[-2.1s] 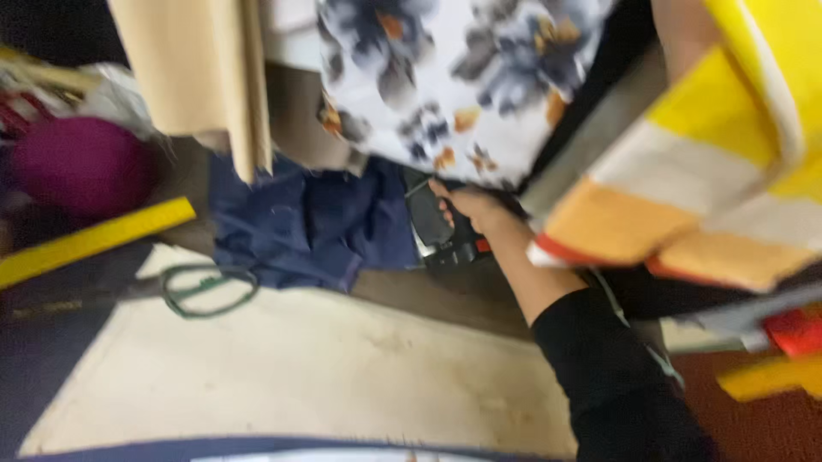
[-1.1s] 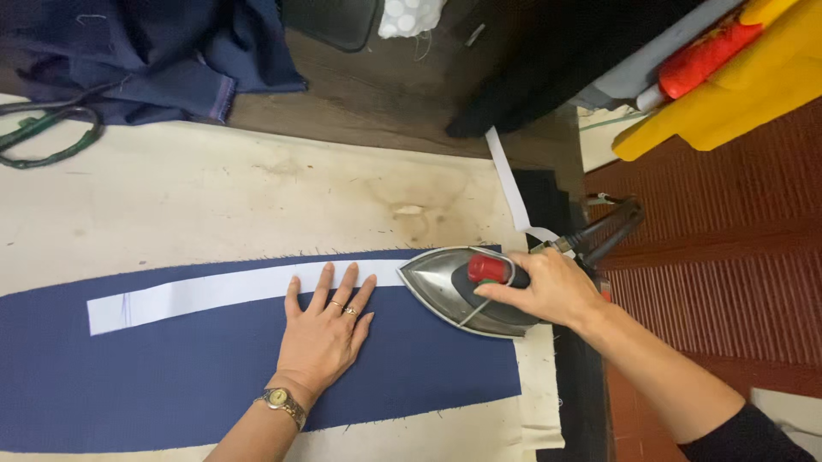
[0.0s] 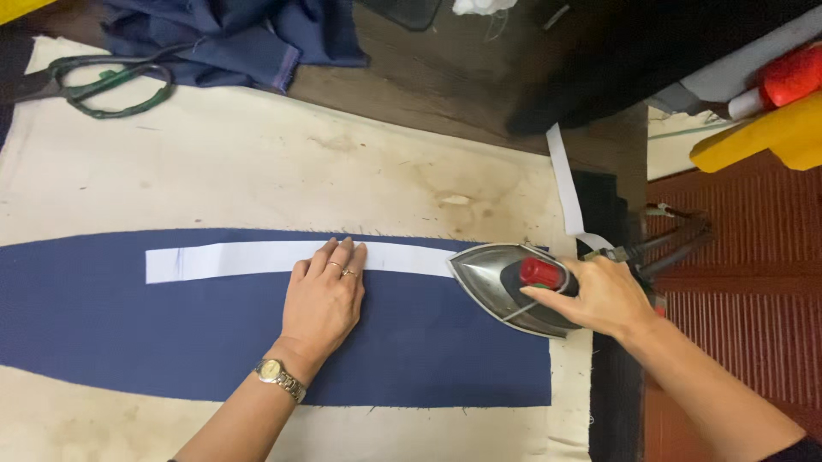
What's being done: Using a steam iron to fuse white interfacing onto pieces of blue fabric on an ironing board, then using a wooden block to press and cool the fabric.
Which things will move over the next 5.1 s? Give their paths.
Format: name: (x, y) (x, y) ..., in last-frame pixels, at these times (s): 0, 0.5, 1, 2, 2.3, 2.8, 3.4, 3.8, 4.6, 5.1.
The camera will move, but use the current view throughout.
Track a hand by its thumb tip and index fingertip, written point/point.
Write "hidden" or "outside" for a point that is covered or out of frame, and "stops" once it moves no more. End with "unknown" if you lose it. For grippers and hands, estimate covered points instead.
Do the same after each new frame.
steam iron with red knob: (527, 289) (532, 293) (546, 297) (445, 287) (443, 285) (433, 286) (386, 288) (376, 287) (325, 289) (299, 286)
white interfacing strip with square end: (302, 255) (302, 255) (302, 255) (302, 255) (312, 254) (308, 253) (274, 260) (136, 279) stops
left hand: (358, 277)/(362, 250) (343, 280)/(352, 249) (328, 280)/(337, 248) (284, 276)/(294, 247) (184, 267)/(130, 239) (174, 268)/(153, 256) (147, 266)/(132, 250) (244, 296)/(258, 266) (194, 301)/(198, 266) (65, 323)/(63, 289)
right hand: (532, 289)/(557, 286) (532, 291)/(559, 289) (546, 291)/(569, 285) (432, 279)/(471, 282) (441, 274)/(475, 275) (419, 279)/(460, 275) (367, 279)/(412, 277) (357, 280)/(405, 275) (303, 282)/(360, 276) (281, 279)/(334, 272)

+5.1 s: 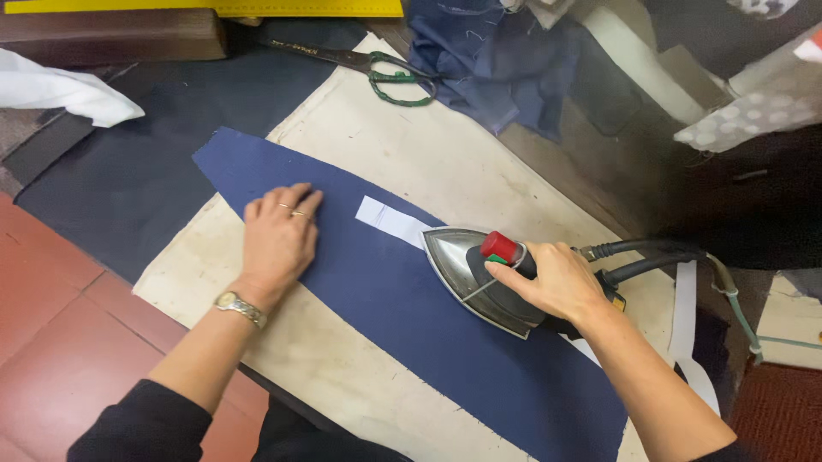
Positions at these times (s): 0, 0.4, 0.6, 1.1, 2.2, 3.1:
steam iron with red knob: (495, 277) (470, 266) (466, 264) (474, 268) (422, 243) (416, 242)
left hand: (308, 222)/(318, 199) (281, 210)/(290, 195) (276, 212)/(290, 197) (272, 212)/(283, 194) (210, 203)/(216, 192) (230, 196)/(242, 183)
right hand: (490, 265)/(523, 280) (464, 250)/(503, 269) (465, 245)/(502, 265) (471, 253)/(510, 273) (414, 218)/(461, 237) (406, 215)/(452, 232)

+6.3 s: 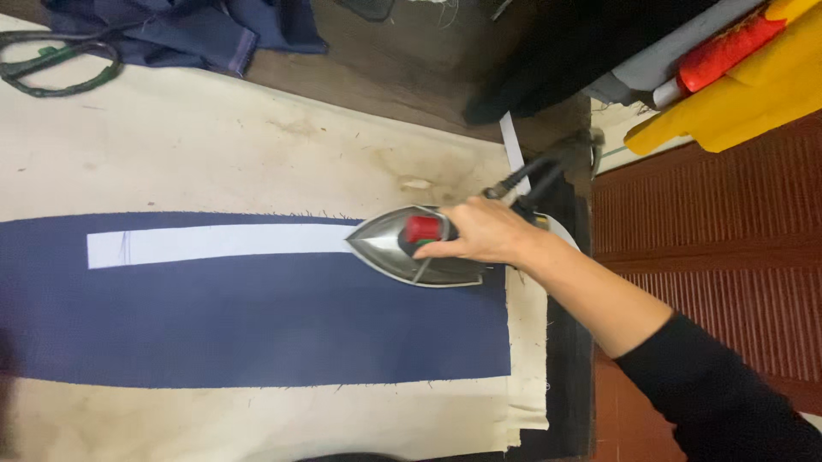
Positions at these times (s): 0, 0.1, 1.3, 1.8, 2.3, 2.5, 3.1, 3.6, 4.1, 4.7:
steam iron with red knob: (424, 245) (438, 247) (385, 235) (463, 248) (467, 251) (463, 249) (462, 254) (476, 260) stops
right hand: (416, 257)/(446, 238) (430, 256)/(459, 241) (367, 243)/(408, 232) (474, 263)/(486, 247) (486, 256)/(500, 249) (481, 255)/(497, 248) (484, 262)/(497, 253) (495, 266)/(512, 258) (483, 265)/(492, 258) (488, 261)/(509, 252)

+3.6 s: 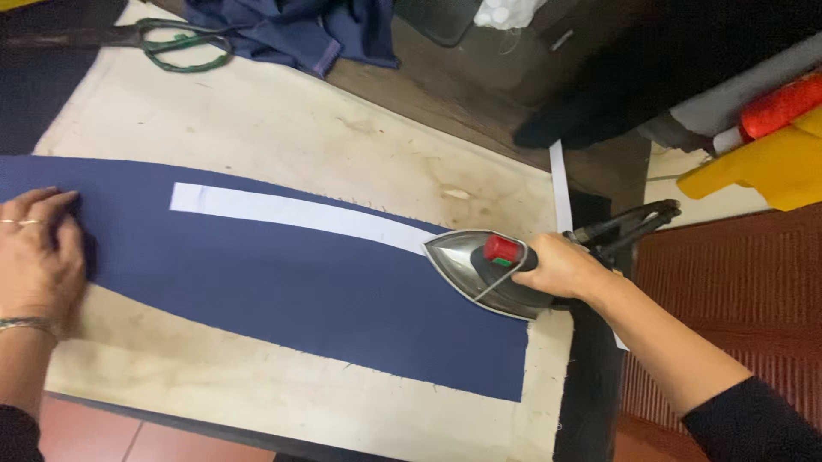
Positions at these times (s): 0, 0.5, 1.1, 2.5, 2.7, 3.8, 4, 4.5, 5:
white interfacing strip with pointed end: (563, 208) (563, 208) (563, 208) (130, 418) (317, 458) (351, 339) (353, 340) (335, 353) (321, 342)
left hand: (66, 218)/(76, 196) (67, 218)/(72, 196) (235, 162)/(249, 143) (134, 417)/(175, 410) (308, 437)/(318, 450) (298, 307)/(296, 306) (292, 326)/(285, 317) (192, 330)/(192, 325) (130, 295)/(127, 292)
right hand: (518, 278)/(537, 272) (506, 275)/(517, 271) (512, 271)/(535, 266) (463, 333)/(458, 275) outside/(341, 413) (487, 342)/(481, 331) (473, 362)/(467, 359) (495, 404)/(491, 395) (522, 375)/(517, 381)

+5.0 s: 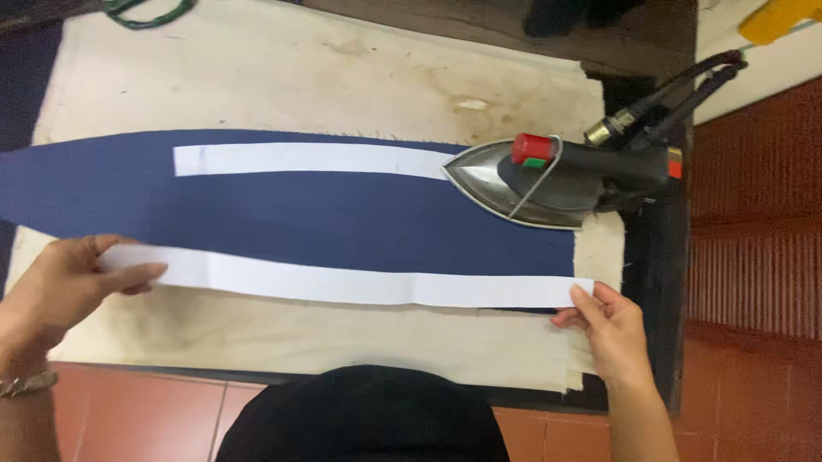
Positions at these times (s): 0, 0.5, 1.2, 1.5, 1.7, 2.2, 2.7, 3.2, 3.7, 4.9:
white interfacing strip with pointed end: (353, 286) (351, 275) (362, 269) (350, 273) (353, 272) (346, 272) (332, 271) (347, 273) (365, 275) (337, 276)
left hand: (159, 269)/(157, 267) (154, 259)/(116, 259) (150, 251)/(138, 263) (148, 248)/(140, 262) (153, 242)/(148, 258) (152, 245)/(146, 252) (146, 243)/(138, 251) (147, 243)/(141, 252) (152, 240)/(140, 254) (341, 195)/(348, 171)
right hand: (572, 290)/(568, 297) (568, 284)/(566, 296) (570, 283)/(570, 303) (565, 285)/(575, 307) (563, 284)/(569, 306) (559, 284)/(562, 299) (558, 284)/(560, 298) stops

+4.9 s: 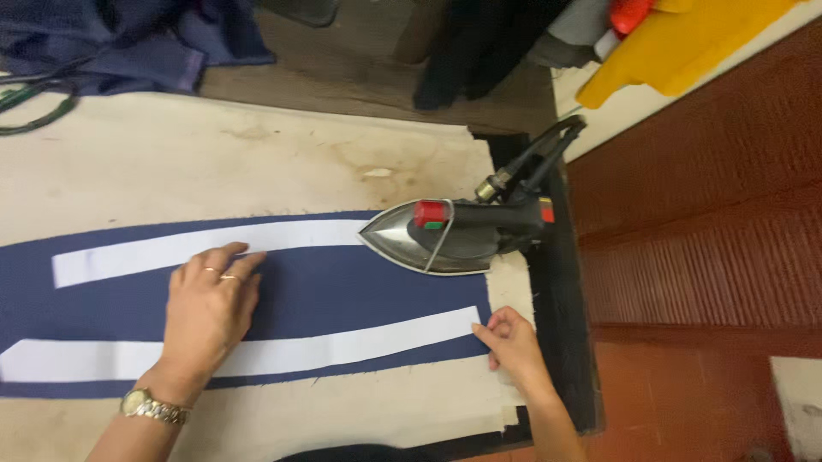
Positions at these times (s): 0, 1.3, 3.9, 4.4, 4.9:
left hand: (254, 279)/(258, 254) (273, 259)/(291, 240) unknown
right hand: (474, 324)/(492, 331) (448, 235)/(458, 231) (454, 234)/(464, 228) (449, 238)/(458, 230) (451, 238)/(461, 237)

